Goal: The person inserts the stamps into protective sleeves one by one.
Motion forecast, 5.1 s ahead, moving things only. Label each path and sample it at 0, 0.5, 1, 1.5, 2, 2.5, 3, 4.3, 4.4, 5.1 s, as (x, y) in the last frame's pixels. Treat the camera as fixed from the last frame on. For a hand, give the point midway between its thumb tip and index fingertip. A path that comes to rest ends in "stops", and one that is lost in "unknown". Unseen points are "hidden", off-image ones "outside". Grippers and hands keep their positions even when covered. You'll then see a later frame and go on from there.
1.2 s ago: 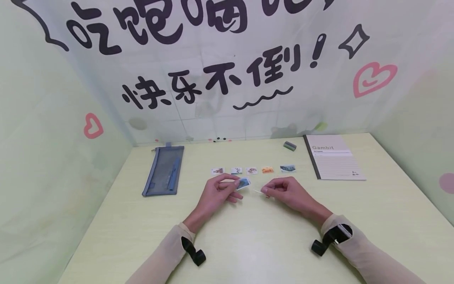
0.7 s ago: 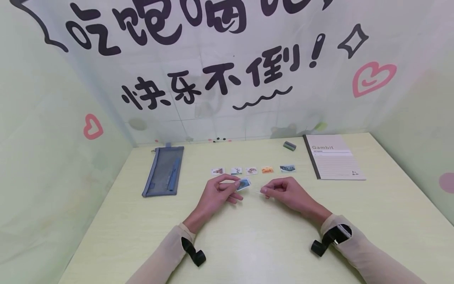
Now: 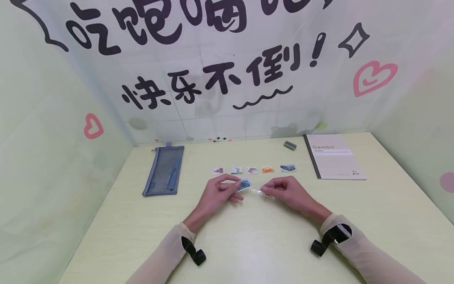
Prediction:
blue postage stamp: (243, 185) (244, 187) (244, 188) (245, 189) (247, 190) (249, 194) (251, 190) (254, 194) stops
left hand: (241, 184) (243, 186) (242, 187) (243, 188) (245, 191) (247, 194) (247, 193) (249, 196) stops

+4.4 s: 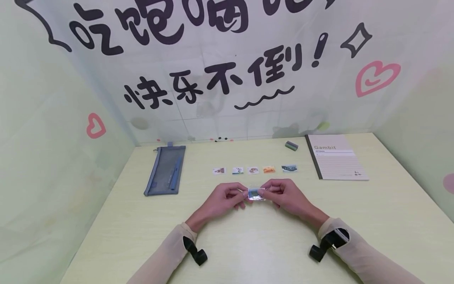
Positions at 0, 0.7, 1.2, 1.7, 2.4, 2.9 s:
blue postage stamp: (255, 194) (256, 195) (254, 195) (249, 187) (215, 171) (201, 172)
clear plastic stamp sleeve: (257, 194) (257, 195) (255, 195) (250, 187) (215, 171) (201, 172)
left hand: (250, 196) (251, 197) (250, 199) (245, 190) (211, 173) (197, 174)
right hand: (260, 194) (260, 196) (259, 195) (258, 182) (219, 172) (204, 174)

